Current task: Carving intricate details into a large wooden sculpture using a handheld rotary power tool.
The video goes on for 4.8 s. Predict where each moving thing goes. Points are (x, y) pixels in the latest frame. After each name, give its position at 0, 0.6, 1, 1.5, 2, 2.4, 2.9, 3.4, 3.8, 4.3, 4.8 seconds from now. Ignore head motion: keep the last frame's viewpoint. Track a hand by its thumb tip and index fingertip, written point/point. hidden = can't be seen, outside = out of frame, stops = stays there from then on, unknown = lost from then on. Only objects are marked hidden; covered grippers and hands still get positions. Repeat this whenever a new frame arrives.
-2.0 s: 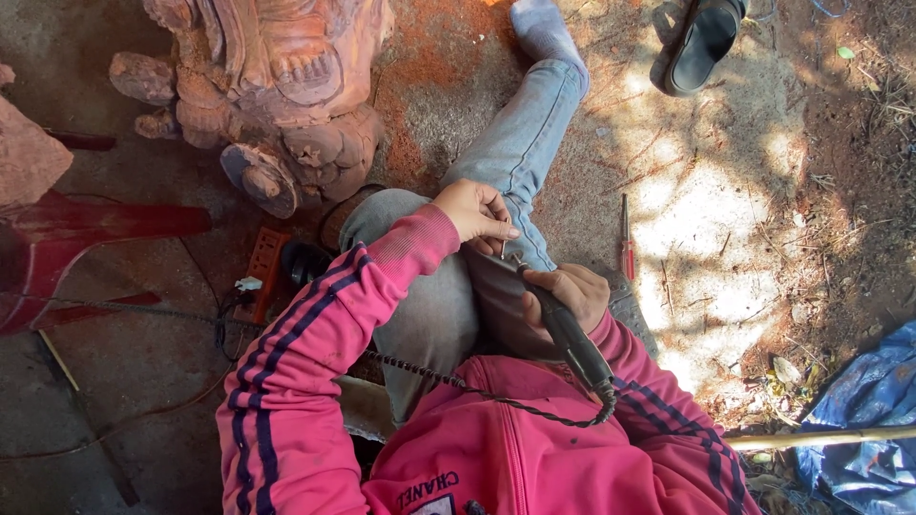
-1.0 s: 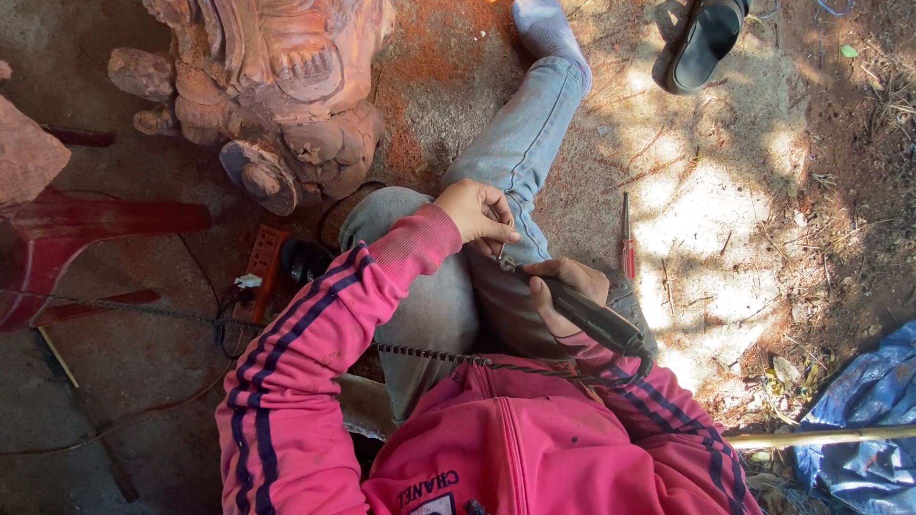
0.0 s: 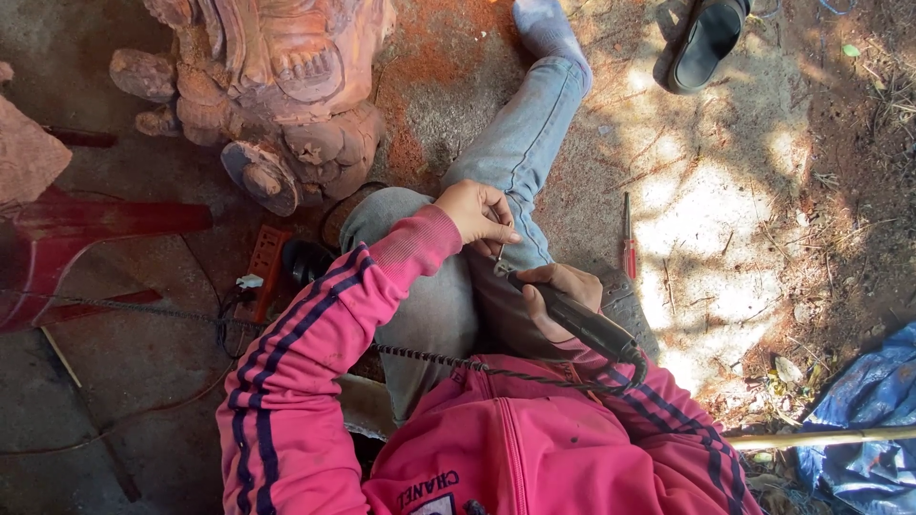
black corded rotary tool: (584, 323) (591, 319) (595, 320) (552, 352) (569, 337) (552, 355) (559, 350) (564, 343) (568, 341) (588, 321) (577, 300)
small thin metal bit: (501, 249) (501, 249) (502, 248) (501, 248) (503, 248) (505, 246) (505, 246) (504, 246) (506, 229) (509, 208) (525, 240)
left hand: (516, 239)/(507, 228) (517, 240)/(506, 228) (516, 241)/(506, 229) (514, 238)/(504, 227) (516, 239)/(505, 227) (516, 235)/(506, 226) (518, 237)/(506, 226) (518, 236)/(507, 225) (511, 250)/(492, 234) (521, 201)/(510, 192) (532, 232)/(518, 222)
right hand: (526, 285)/(523, 280) (531, 283)/(526, 276) (537, 283)/(530, 275) (508, 309)/(509, 288) (524, 297)/(526, 275) (512, 311)/(514, 289) (518, 305)/(520, 283) (522, 300)/(523, 277) (516, 301)/(522, 279) (555, 277)/(558, 262) (537, 261)/(555, 244)

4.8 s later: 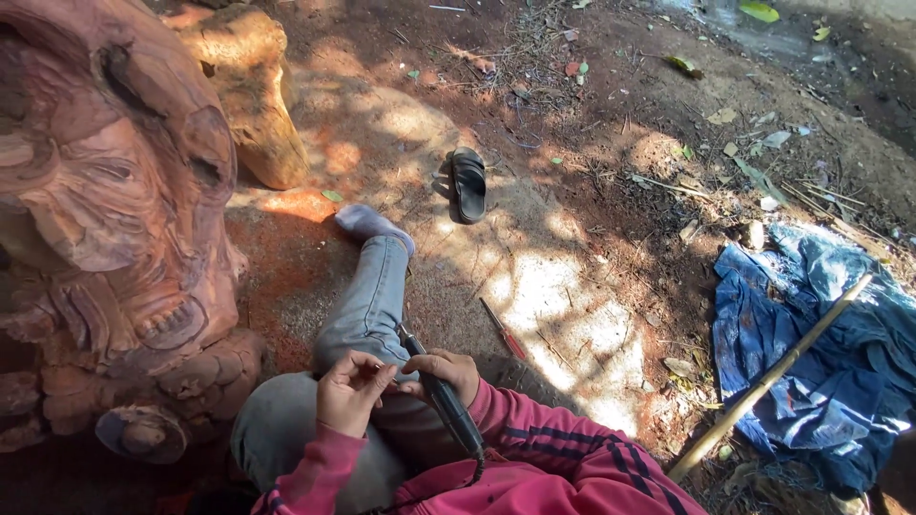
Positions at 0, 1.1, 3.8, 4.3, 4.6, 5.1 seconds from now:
black corded rotary tool: (447, 403) hidden hidden hidden hidden (436, 327)
small thin metal bit: (391, 381) (335, 322) hidden hidden hidden (374, 312)
left hand: (393, 372)/(380, 370) (346, 329)/(346, 316) unknown

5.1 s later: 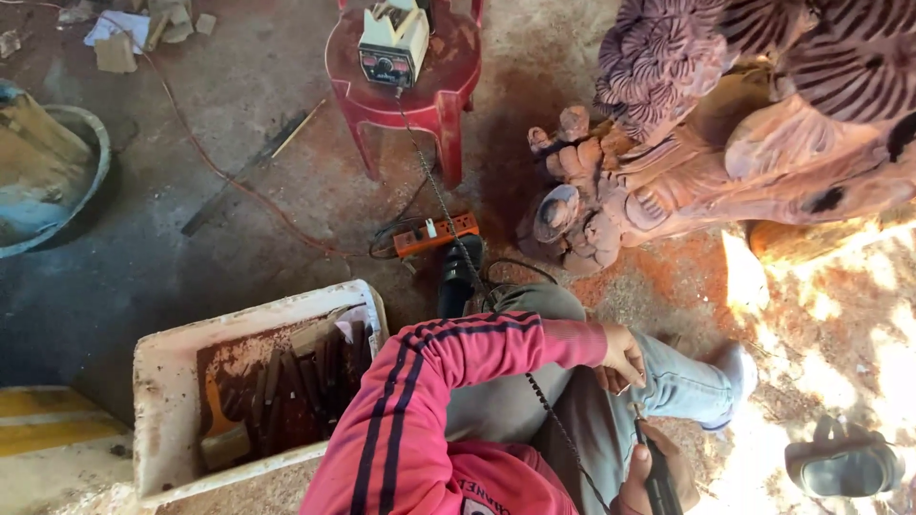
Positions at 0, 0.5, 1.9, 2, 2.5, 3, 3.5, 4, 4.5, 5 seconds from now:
black corded rotary tool: (658, 479) (644, 507) (608, 488) (607, 488) (609, 487) (611, 490) (616, 491) (608, 488) (607, 488) (616, 491)
small thin metal bit: (634, 392) hidden (580, 396) stops
left hand: (639, 388)/(637, 385) (599, 384)/(597, 379) (594, 391)/(591, 389) stops
right hand: (637, 444)/(647, 431) (616, 443)/(605, 430) (593, 428)/(592, 417) stops

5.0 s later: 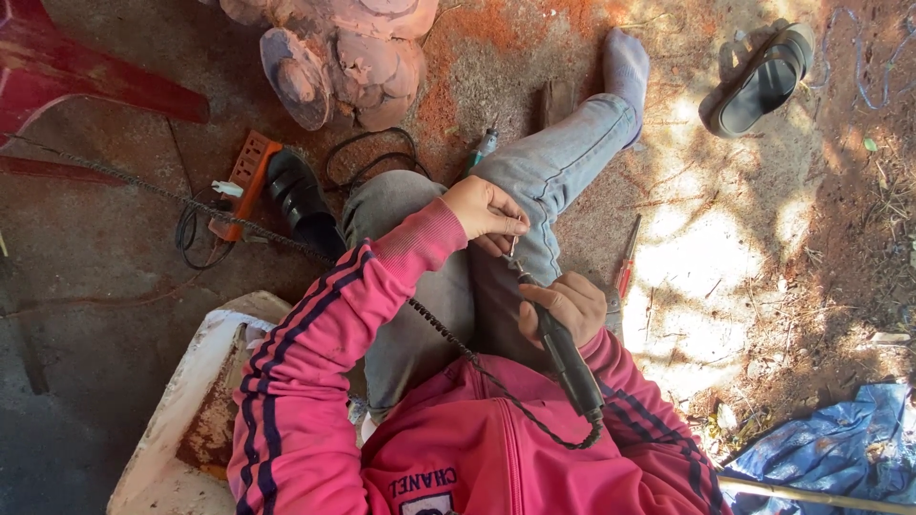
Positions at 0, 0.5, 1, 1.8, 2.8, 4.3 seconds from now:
black corded rotary tool: (567, 356) (572, 352) (579, 347) (572, 353) (580, 346) (548, 300)
left hand: (525, 232)/(523, 225) (524, 232)/(522, 225) (524, 232)/(522, 224) (522, 233)/(521, 225) (522, 234)/(521, 225) (497, 225)/(501, 217)
right hand: (524, 302)/(522, 287) (526, 293)/(524, 280) (529, 295)/(526, 282) (527, 296)/(527, 283) (534, 286)/(528, 277) (521, 259)/(532, 251)

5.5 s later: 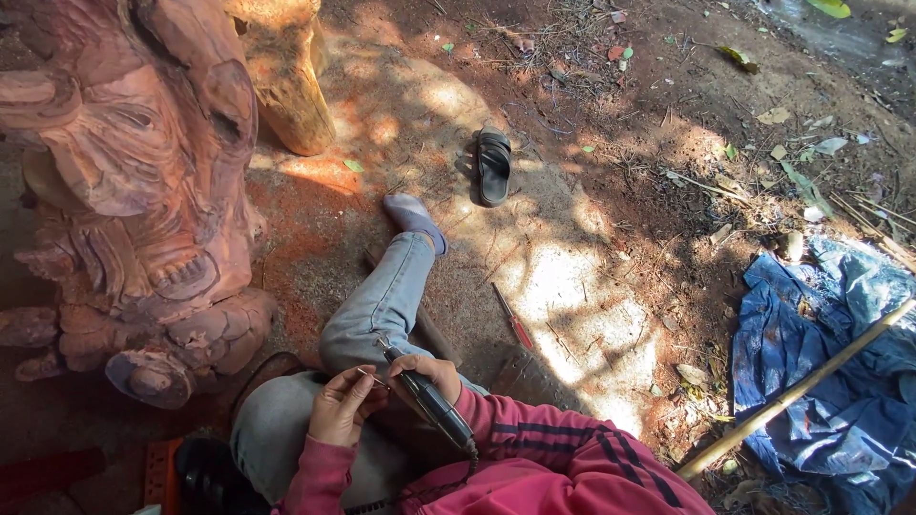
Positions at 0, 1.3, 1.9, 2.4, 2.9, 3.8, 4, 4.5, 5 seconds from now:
black corded rotary tool: (432, 403) (453, 449) (437, 455) (437, 454) (440, 453) (440, 444) (445, 439) (444, 443) (445, 456)
right hand: (394, 385)/(394, 377) (398, 436)/(393, 420) (382, 431)/(379, 419) (381, 427)/(378, 416) (387, 427)/(383, 416) (386, 423)/(382, 411) (390, 419)/(387, 407) (389, 424)/(385, 410) (388, 433)/(386, 422)

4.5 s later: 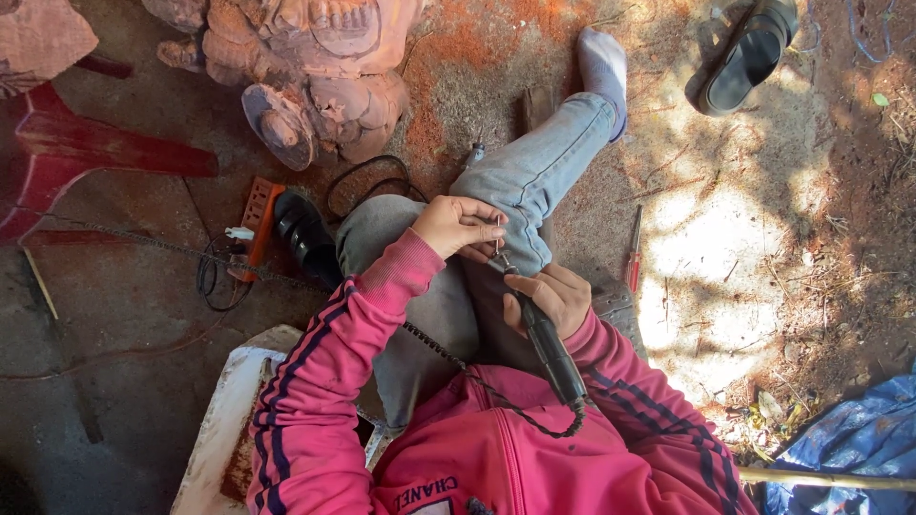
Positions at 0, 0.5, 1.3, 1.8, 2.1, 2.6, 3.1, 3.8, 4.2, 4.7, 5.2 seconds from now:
black corded rotary tool: (551, 348) (545, 360) (558, 344) (547, 354) (551, 349) (550, 352) (551, 353) (560, 349) (558, 346) (569, 337) (553, 356)

